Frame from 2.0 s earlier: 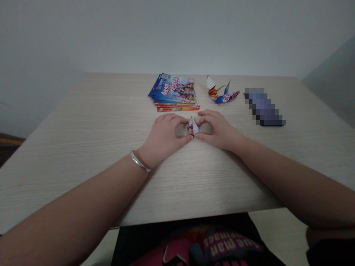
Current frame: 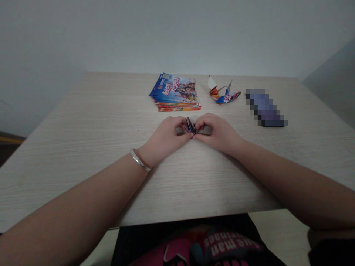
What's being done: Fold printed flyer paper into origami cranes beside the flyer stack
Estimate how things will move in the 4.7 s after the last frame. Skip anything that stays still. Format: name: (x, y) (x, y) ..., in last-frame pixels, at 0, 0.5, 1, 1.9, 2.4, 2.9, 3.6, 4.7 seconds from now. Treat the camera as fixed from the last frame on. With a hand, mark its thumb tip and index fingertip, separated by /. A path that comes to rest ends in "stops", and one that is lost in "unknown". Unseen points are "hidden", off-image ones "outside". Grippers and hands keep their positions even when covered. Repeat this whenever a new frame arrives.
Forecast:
blue patterned origami crane: (191, 127) (191, 129) (193, 130) (192, 125) (192, 129) (194, 133) stops
left hand: (192, 135)/(191, 133) (192, 133)/(193, 130) (191, 133)/(193, 127) (192, 133)/(188, 126) (191, 130)/(188, 129) (191, 134)/(191, 130) (195, 139)/(189, 135) (189, 139)/(190, 132)
right hand: (194, 136)/(197, 132) (197, 134)/(197, 134) (199, 132)/(197, 133) (197, 134)/(201, 128) (194, 132)/(201, 128) (194, 130)/(198, 125) (195, 131)/(192, 129) (192, 144)/(193, 127)

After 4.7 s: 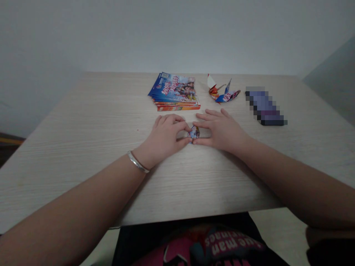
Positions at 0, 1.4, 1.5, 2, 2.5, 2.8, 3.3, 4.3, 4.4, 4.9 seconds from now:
blue patterned origami crane: (194, 133) (194, 133) (194, 133) (194, 135) (194, 135) (194, 137) (193, 137) (194, 141) (193, 141) (190, 137)
left hand: (188, 139)/(189, 132) (194, 134)/(193, 132) (195, 135)/(194, 133) (198, 137)/(197, 134) (196, 135)/(194, 134) (196, 136)/(193, 135) (195, 138)/(192, 137) (200, 140)/(198, 137) (200, 139)/(197, 138) (197, 133)/(193, 137)
right hand: (192, 143)/(192, 126) (197, 135)/(192, 119) (198, 132)/(192, 121) (200, 131)/(194, 120) (198, 128)/(199, 124) (198, 130)/(197, 126) (197, 133)/(196, 125) (201, 132)/(201, 134) stops

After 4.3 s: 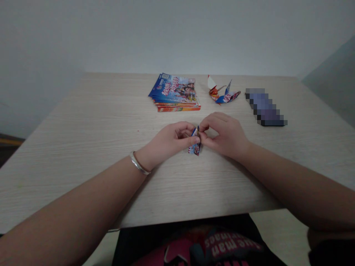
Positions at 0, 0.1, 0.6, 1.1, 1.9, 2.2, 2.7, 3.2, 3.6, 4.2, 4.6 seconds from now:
blue patterned origami crane: (195, 143) (194, 142) (191, 138) (190, 138) (189, 139) (188, 138) (189, 135) stops
left hand: (201, 141)/(198, 138) (200, 140)/(197, 139) (198, 134)/(194, 138) (197, 134)/(192, 138) (197, 133)/(191, 139) (197, 131)/(191, 139) (196, 129)/(192, 136) (197, 130)/(194, 131) (197, 131)/(194, 135) stops
right hand: (202, 133)/(202, 135) (202, 133)/(202, 135) (200, 133)/(201, 136) (200, 134)/(200, 137) (199, 134)/(200, 138) (200, 135)/(200, 136) (198, 131)/(197, 131) (200, 131)/(201, 131) (200, 131)/(199, 133) (200, 132)/(199, 133) (194, 132)/(198, 133)

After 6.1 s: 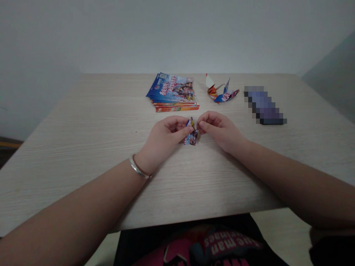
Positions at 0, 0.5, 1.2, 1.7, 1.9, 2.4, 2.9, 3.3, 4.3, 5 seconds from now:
blue patterned origami crane: (191, 132) (192, 130) (192, 129) (192, 128) (195, 124) (194, 127) (193, 123) (195, 126) (194, 125) (196, 122)
left hand: (194, 129)/(192, 127) (192, 130)/(185, 127) (193, 128)/(188, 129) (190, 126)/(187, 131) (186, 126)/(183, 129) (191, 128)/(184, 120) (186, 123)/(182, 125) (191, 126)/(190, 131) (188, 123)/(181, 132) (188, 120)/(186, 130)
right hand: (195, 125)/(200, 126) (191, 127)/(197, 127) (193, 130)/(197, 127) (196, 127)/(199, 126) (202, 122)/(205, 120) (194, 124)/(202, 127) (194, 121)/(202, 122) (193, 127)/(196, 128) (197, 123)/(196, 122) (199, 121)/(196, 121)

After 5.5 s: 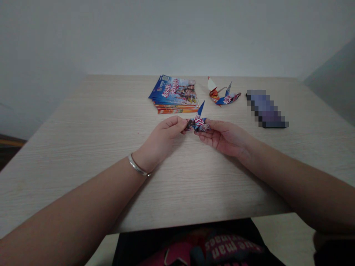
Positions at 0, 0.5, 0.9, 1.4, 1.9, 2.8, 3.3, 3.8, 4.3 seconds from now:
blue patterned origami crane: (199, 123) (199, 122) (198, 121) (198, 118) (199, 115) (204, 108) (205, 110) (213, 102) (214, 98)
left hand: (188, 121)/(186, 130) (191, 120)/(186, 132) (189, 121)/(187, 130) (187, 117)/(187, 128) (187, 114)/(187, 126) (186, 116)/(182, 116) (196, 123)/(186, 124) (189, 125)/(189, 124) (187, 124)/(187, 121)

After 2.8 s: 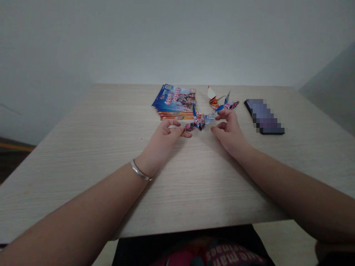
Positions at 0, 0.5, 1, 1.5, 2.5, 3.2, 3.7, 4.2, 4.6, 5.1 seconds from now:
blue patterned origami crane: (199, 121) (199, 124) (209, 113) (210, 109) (215, 106) stops
blue and orange printed flyer: (176, 98) (176, 98) (176, 98) (176, 98) (176, 99) (183, 102) (180, 121) (185, 151) (188, 149) (190, 145)
left hand: (185, 125)/(181, 125) (194, 132)/(185, 133) (188, 134)/(188, 132) (186, 133)/(186, 130) (185, 114)/(185, 106) (175, 114)/(173, 113) (161, 117)/(158, 111) (177, 146)/(176, 130) (180, 148)/(184, 136) (181, 153)/(183, 138)
right hand: (211, 128)/(217, 115) (206, 125)/(209, 127) (214, 113)/(214, 114) (216, 109)/(219, 106) (197, 132)/(194, 132) (201, 131)/(197, 131) (214, 111)/(206, 112) (208, 134)/(206, 127) (210, 140)/(203, 137) (204, 157)/(197, 142)

